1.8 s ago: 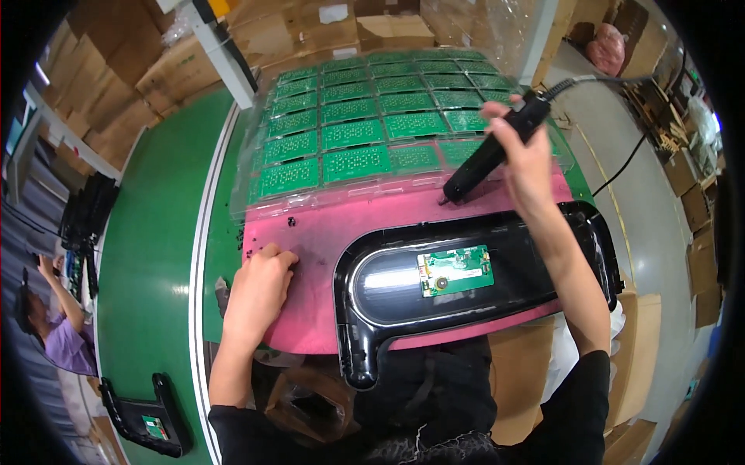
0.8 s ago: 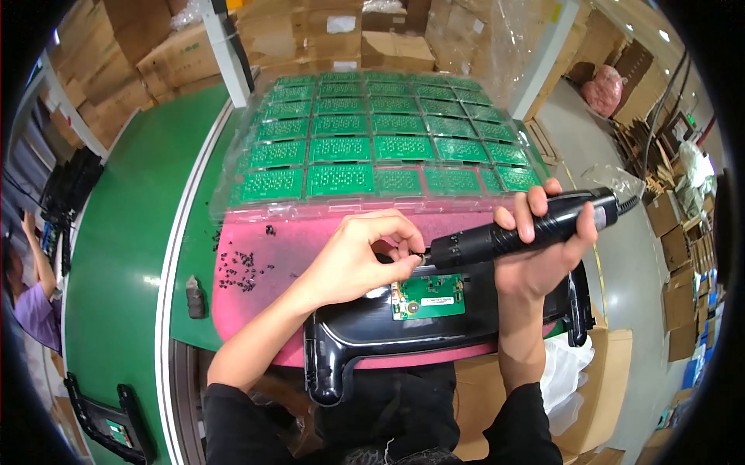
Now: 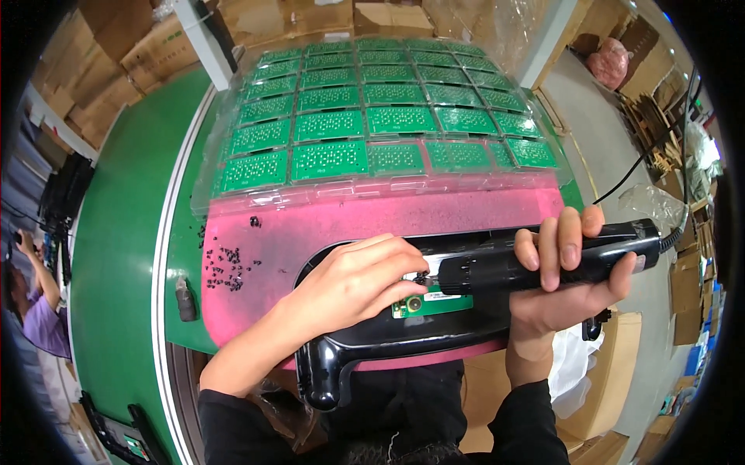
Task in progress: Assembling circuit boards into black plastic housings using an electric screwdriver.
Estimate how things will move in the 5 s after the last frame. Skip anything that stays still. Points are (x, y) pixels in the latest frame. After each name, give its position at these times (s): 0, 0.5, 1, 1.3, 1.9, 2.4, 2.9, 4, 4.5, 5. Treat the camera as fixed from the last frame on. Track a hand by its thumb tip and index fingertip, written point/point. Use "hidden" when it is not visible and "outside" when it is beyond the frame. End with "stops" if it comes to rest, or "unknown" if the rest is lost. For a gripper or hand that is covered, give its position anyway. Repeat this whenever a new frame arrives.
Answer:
black electric screwdriver: (545, 259) (549, 263) (549, 281) (544, 293) (564, 289) (562, 257) (553, 253) (554, 264) (542, 286) (516, 288)
left hand: (416, 292)/(422, 265) (391, 258)/(400, 250) (416, 283)/(417, 270) (413, 286)/(417, 274) (403, 273)/(409, 264) (417, 301)/(412, 287) (410, 301)/(409, 292) (413, 301)/(413, 292) (419, 296)/(415, 284) (405, 279)/(401, 269)
right hand: (644, 256)/(596, 223) (634, 262)/(573, 231) (644, 298)/(599, 264) (634, 326)/(592, 280) (642, 334)/(612, 275) (595, 271)/(546, 230) (573, 261)/(534, 227) (617, 281)/(566, 241) (639, 320)/(595, 269) (591, 335)/(549, 267)

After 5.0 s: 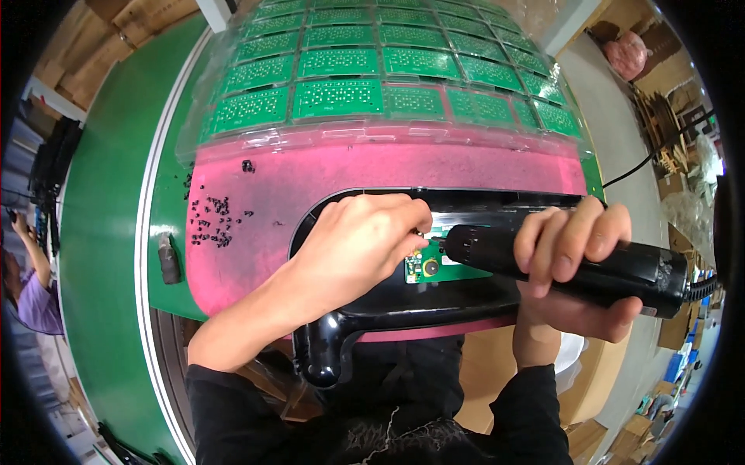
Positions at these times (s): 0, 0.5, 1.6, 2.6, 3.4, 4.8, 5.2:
black electric screwdriver: (565, 264) (567, 274) (540, 259) (521, 188) (527, 171) stops
left hand: (421, 239)/(417, 227) (428, 251)/(427, 239) (424, 222)/(399, 220) (449, 292)/(455, 275) (453, 286)/(458, 266) (456, 284)/(457, 266) (448, 284)/(453, 267)
right hand: (638, 329)/(601, 244) (650, 354)/(622, 267) (592, 296)/(531, 214) (601, 448)/(665, 375) unknown

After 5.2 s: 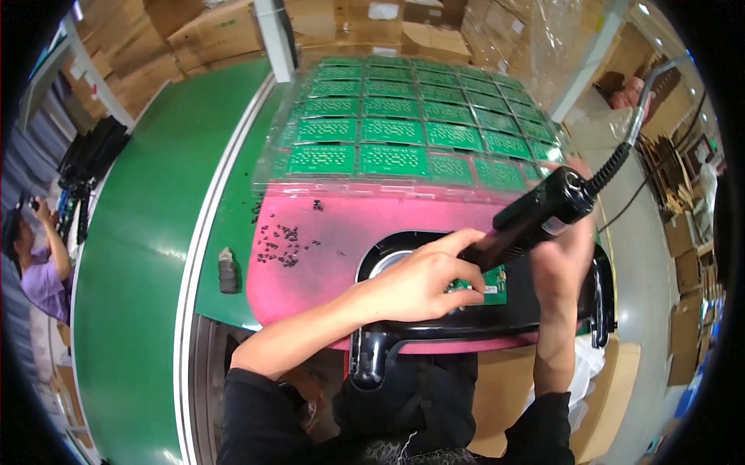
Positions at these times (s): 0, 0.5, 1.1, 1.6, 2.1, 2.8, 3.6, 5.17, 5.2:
black electric screwdriver: (530, 220) (581, 227) (583, 251) (588, 247) (592, 250) (581, 251) (553, 276) (532, 275) (533, 277)
left hand: (476, 303)/(479, 291) (463, 276)/(459, 268) (469, 286)/(464, 278) (465, 266)/(463, 253) outside outside outside outside outside
right hand: (548, 248)/(561, 164) (615, 215)/(591, 191) (619, 264)/(595, 224) (611, 267)/(579, 218) (579, 269)/(552, 228) (585, 273)/(555, 229) (512, 310)/(519, 261) (463, 312)/(477, 280) (464, 313)/(477, 280)

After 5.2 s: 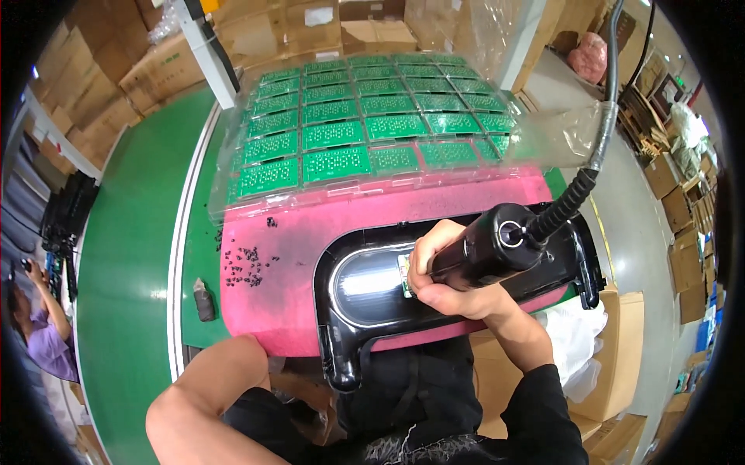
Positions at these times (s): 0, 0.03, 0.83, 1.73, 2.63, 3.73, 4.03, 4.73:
black electric screwdriver: (480, 251) (482, 253) (497, 266) (587, 297) (593, 303) (563, 249) (556, 235) (532, 169)
green circuit board: (406, 276) (406, 276) (406, 276) (406, 276) (406, 276) (406, 276) (406, 276) (442, 267)
left hand: outside outside outside (433, 356)/(426, 324) (469, 284)/(470, 271) (425, 285)/(455, 243) (424, 286)/(454, 246) (348, 245)/(350, 223)
right hand: (414, 302)/(422, 267) (415, 302)/(423, 267) (419, 311)/(425, 275) (642, 315)/(625, 271) (638, 335)/(633, 289) (521, 256)/(527, 231) (494, 258)/(504, 222) (590, 232)/(591, 202)

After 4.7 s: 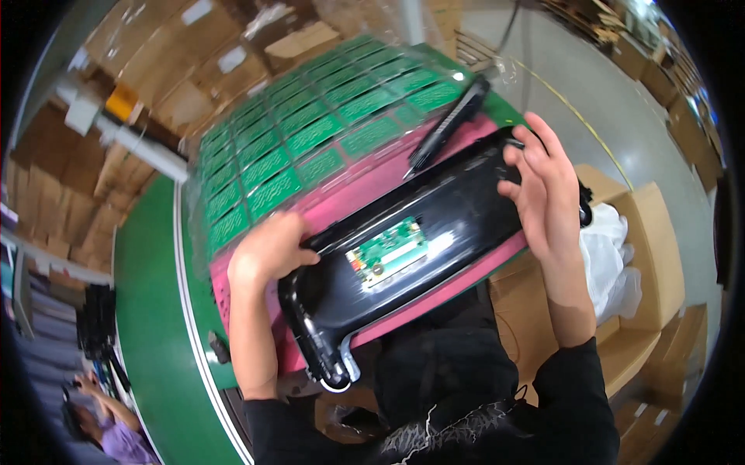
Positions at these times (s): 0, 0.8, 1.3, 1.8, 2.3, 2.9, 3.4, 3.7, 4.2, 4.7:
white foam wrapping sheets: (608, 265) (608, 265) (609, 280) hidden (659, 327) (663, 323) (653, 325) (624, 365) (607, 382) outside
left hand: (311, 261)/(307, 241) (183, 395)/(173, 397) (176, 350)/(169, 338) (280, 308)/(278, 289) (488, 280)/(488, 267) (511, 336)/(515, 335) (529, 333)/(561, 301) (528, 367)/(546, 351) (541, 333)/(549, 317) (526, 342)/(527, 334)
right hand: (531, 151)/(527, 117) (555, 285)/(578, 288) (568, 266)/(569, 269) unknown

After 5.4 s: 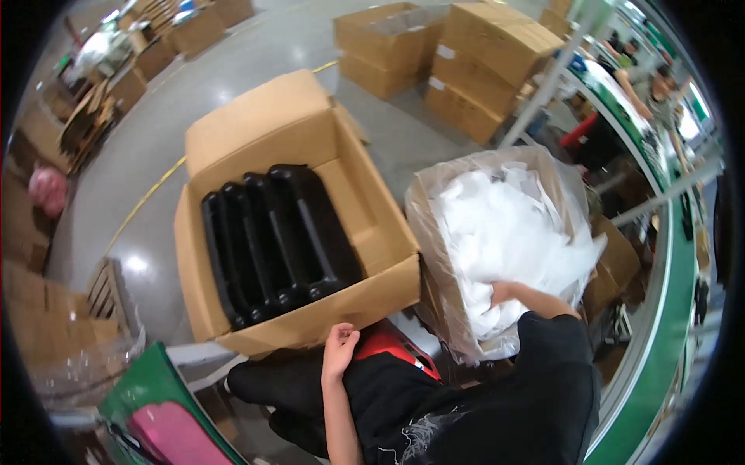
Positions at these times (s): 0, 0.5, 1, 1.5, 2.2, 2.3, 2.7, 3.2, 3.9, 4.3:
plastic-lined cardboard box: (498, 253) (481, 246) hidden hidden hidden hidden hidden hidden hidden hidden
black plastic housing: (317, 228) (317, 228) (317, 228) (267, 261) (143, 303) (126, 306) (83, 408) outside outside outside
left hand: (362, 330)/(357, 324) (365, 326)/(360, 323) (342, 306)/(336, 305) (300, 320)/(250, 330) (281, 293)/(220, 317) (278, 288)/(214, 309) (204, 379)/(185, 373) outside outside outside
right hand: (488, 314)/(480, 295) (478, 311)/(481, 302) (299, 265)/(302, 255) (230, 215)/(241, 216) (191, 333)/(168, 299) (197, 342)/(173, 316) (223, 445)/(139, 426) (241, 456)/outside (158, 461)/outside outside

